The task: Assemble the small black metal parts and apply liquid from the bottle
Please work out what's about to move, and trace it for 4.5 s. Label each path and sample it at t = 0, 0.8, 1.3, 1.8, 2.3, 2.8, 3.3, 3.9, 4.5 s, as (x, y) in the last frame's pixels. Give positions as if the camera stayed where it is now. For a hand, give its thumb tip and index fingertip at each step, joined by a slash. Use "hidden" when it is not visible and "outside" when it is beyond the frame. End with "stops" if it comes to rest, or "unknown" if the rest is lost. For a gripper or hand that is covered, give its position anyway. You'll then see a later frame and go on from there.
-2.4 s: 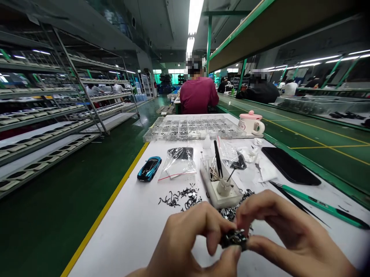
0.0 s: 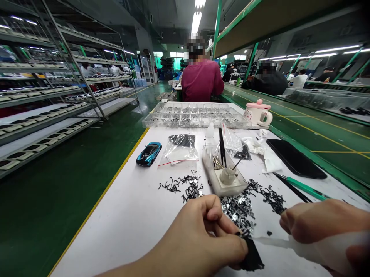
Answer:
small black metal assembly: (250, 254) (248, 248) (245, 238) (246, 246) (247, 247) (247, 247) (247, 248) (241, 233) (241, 222)
translucent squeeze bottle with nozzle: (327, 251) (279, 194) (258, 168) (322, 160) (300, 175) (298, 178) (303, 167) (292, 167) (256, 161)
thin metal applicator rod: (236, 164) (236, 164) (230, 166) (263, 170) (260, 196) (260, 196) (261, 177) (248, 164) (237, 166)
left hand: (242, 251)/(213, 222) (239, 249)/(212, 219) (230, 243)/(211, 219) (239, 241)/(207, 212) (240, 245)/(206, 216) (242, 241)/(208, 213) (241, 245)/(208, 213) (238, 225)/(206, 211) (241, 216)/(207, 210)

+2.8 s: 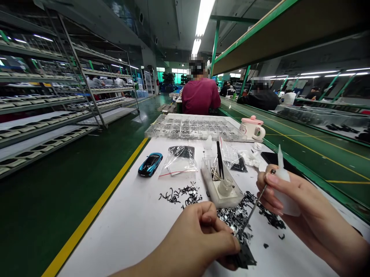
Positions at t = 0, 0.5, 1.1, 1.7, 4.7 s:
small black metal assembly: (244, 254) (244, 254) (238, 240) (238, 229) (236, 226)
translucent squeeze bottle with nozzle: (286, 189) (290, 180) (281, 179) (252, 174) hidden
thin metal applicator rod: (255, 205) (255, 188) (244, 176) (234, 178) (234, 178)
left hand: (239, 248)/(209, 222) (239, 251)/(209, 222) (236, 233)/(207, 219) (238, 224)/(208, 219) (260, 266)/(227, 219)
right hand: (265, 176)/(274, 197) (270, 166)/(276, 183) (265, 169)/(266, 176) (243, 173)/(244, 166) unknown

